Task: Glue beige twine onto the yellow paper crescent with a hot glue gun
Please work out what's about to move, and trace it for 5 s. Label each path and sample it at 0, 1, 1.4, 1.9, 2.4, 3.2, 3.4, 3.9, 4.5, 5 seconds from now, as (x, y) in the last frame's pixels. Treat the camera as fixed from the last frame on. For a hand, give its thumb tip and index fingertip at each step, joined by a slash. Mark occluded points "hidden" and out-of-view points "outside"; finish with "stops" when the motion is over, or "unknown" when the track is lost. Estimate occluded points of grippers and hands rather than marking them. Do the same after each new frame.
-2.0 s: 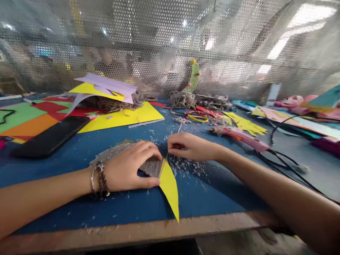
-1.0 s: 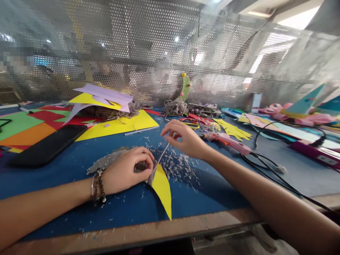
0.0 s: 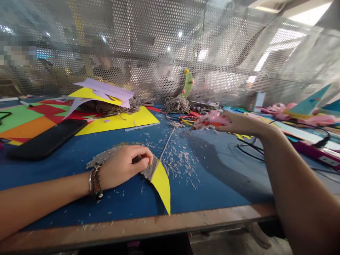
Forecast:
pink hot glue gun: (221, 129) (200, 107) (189, 115) (176, 138) (169, 148) (169, 146) (170, 145) (172, 142) (173, 140) (174, 138)
left hand: (149, 157)/(147, 167) (151, 167)/(153, 172) (145, 167)/(146, 174) (143, 164)/(144, 170) (142, 169)/(143, 175) stops

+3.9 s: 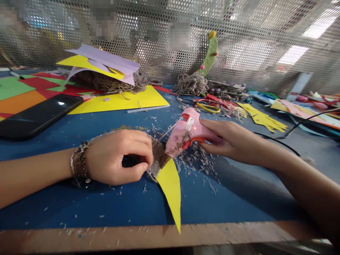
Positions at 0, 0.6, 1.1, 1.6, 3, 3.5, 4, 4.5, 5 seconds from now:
pink hot glue gun: (187, 130) (189, 128) (191, 126) (193, 123) hidden (247, 128) stops
beige twine strand: (167, 132) (167, 132) (167, 132) (167, 132) (167, 132) (172, 138) (171, 159) (169, 157) (169, 151)
left hand: (148, 161)/(148, 171) (147, 161)/(147, 171) (148, 160)/(146, 170) (148, 161)/(147, 171) (146, 168)/(167, 153) (147, 171)/(170, 152) (153, 179)/(169, 154) (155, 177)/(169, 152) (153, 175)/(169, 151)
right hand: (197, 143)/(211, 141) (199, 140)/(210, 139) (200, 137)/(211, 136) (203, 135)/(214, 134) unknown

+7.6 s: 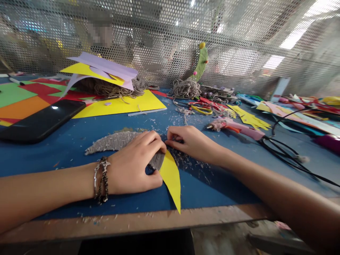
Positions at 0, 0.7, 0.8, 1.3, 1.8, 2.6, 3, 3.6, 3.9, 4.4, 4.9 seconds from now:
yellow paper crescent partly wrapped in twine: (157, 160) (157, 160) (157, 160) (157, 161) (157, 161) (160, 158) (151, 151) (152, 151) (152, 151) (153, 141) (160, 121)
beige twine strand: (166, 145) (166, 145) (166, 145) (166, 145) (166, 145) (166, 145) (166, 146) (172, 142) (177, 140) (181, 128) (183, 117)
left hand: (155, 169)/(166, 155) (156, 169)/(164, 158) (156, 168)/(164, 158) (156, 169)/(163, 159) (155, 168)/(161, 161) (156, 157)/(154, 164) (148, 132)/(149, 137) (150, 144)/(149, 136) (151, 143)/(147, 134) (150, 128)/(146, 124) (142, 123)/(147, 128)
right hand: (169, 142)/(173, 144) (168, 142)/(173, 144) (168, 142)/(173, 144) (170, 142)/(173, 144) (167, 142)/(172, 144) (168, 142)/(173, 144) (168, 142)/(172, 144) (172, 131)/(171, 132) (180, 123)/(178, 125) (195, 118)/(188, 119) (201, 113)/(195, 116)

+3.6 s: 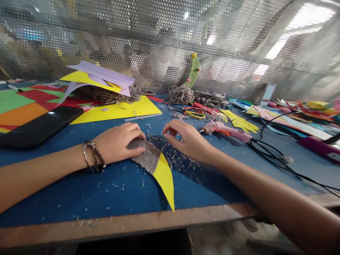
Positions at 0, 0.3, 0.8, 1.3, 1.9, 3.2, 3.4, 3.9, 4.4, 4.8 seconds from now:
yellow paper crescent partly wrapped in twine: (147, 154) (147, 154) (147, 145) (152, 126) (153, 156) (154, 156) (154, 157) (154, 158) (154, 156) (154, 154)
beige twine strand: (166, 145) (170, 143) (173, 132) (175, 122) (167, 151) (167, 148) (167, 148) (168, 150) (167, 149) (168, 145)
left hand: (145, 148)/(144, 140) (146, 147)/(142, 139) (145, 133)/(141, 129) (136, 128)/(140, 133) (152, 173)/(152, 153) (154, 166)/(159, 150) (153, 165)/(158, 151) (152, 164)/(156, 155) (155, 168)/(160, 149) (156, 164)/(162, 143)
right hand: (166, 135)/(164, 136) (173, 127)/(171, 130) (186, 123)/(180, 123) (191, 118)/(186, 121) (172, 152)/(166, 152) (174, 146)/(174, 149) (172, 147)/(172, 149) (174, 148)/(176, 151) (173, 148)/(177, 153) (170, 142)/(176, 147)

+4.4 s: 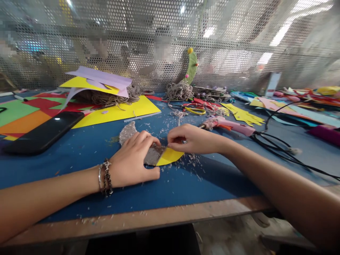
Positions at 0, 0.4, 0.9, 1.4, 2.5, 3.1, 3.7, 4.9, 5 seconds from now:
yellow paper crescent partly wrapped in twine: (153, 155) (153, 153) (151, 150) (151, 148) (151, 157) stops
beige twine strand: (166, 147) (166, 143) (167, 150) (166, 147) (161, 151) (157, 148) (161, 148) (164, 150) (165, 150)
left hand: (155, 166)/(159, 147) (155, 162)/(160, 141) (156, 160)/(158, 142) (160, 156)/(160, 144) (153, 170)/(160, 148) (153, 166)/(159, 154) (150, 166)/(160, 152) stops
right hand: (171, 146)/(176, 150) (167, 140)/(175, 145) (171, 164)/(168, 145) (172, 147)/(178, 147) (162, 149)/(165, 151) (157, 144)/(159, 148) (161, 146)/(164, 147) (171, 148)/(173, 152) (171, 148)/(174, 151)

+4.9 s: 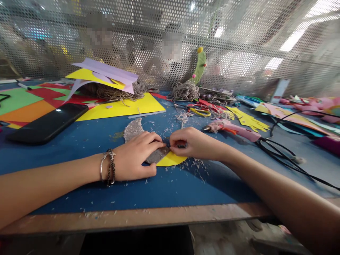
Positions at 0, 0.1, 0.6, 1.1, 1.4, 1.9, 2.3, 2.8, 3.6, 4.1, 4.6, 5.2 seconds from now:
pink hot glue gun: (231, 129) (231, 129) (231, 129) (231, 129) (231, 129) (231, 129) (231, 129) (231, 129) (209, 113) (185, 132) stops
beige twine strand: (168, 149) (169, 150) (169, 149) (169, 141) (166, 139) (175, 132) (175, 132) (175, 132) (175, 132) hidden hidden hidden
left hand: (154, 164)/(166, 148) (154, 164)/(166, 148) (156, 165)/(168, 148) (162, 169)/(174, 156) (158, 165)/(166, 151) (155, 164)/(165, 149) (153, 162)/(165, 150) (152, 163)/(167, 150) (150, 161)/(165, 148) (149, 159)/(160, 148) stops
right hand: (175, 148)/(177, 152) (176, 148)/(178, 152) (175, 146)/(178, 150) (168, 136)/(172, 138) (169, 135)/(172, 134) (178, 163)/(175, 156) (179, 163)/(177, 158) (209, 124)/(212, 125) (209, 127)/(223, 123) (190, 143)/(196, 138) (189, 143)/(196, 141) (191, 141)/(198, 139)

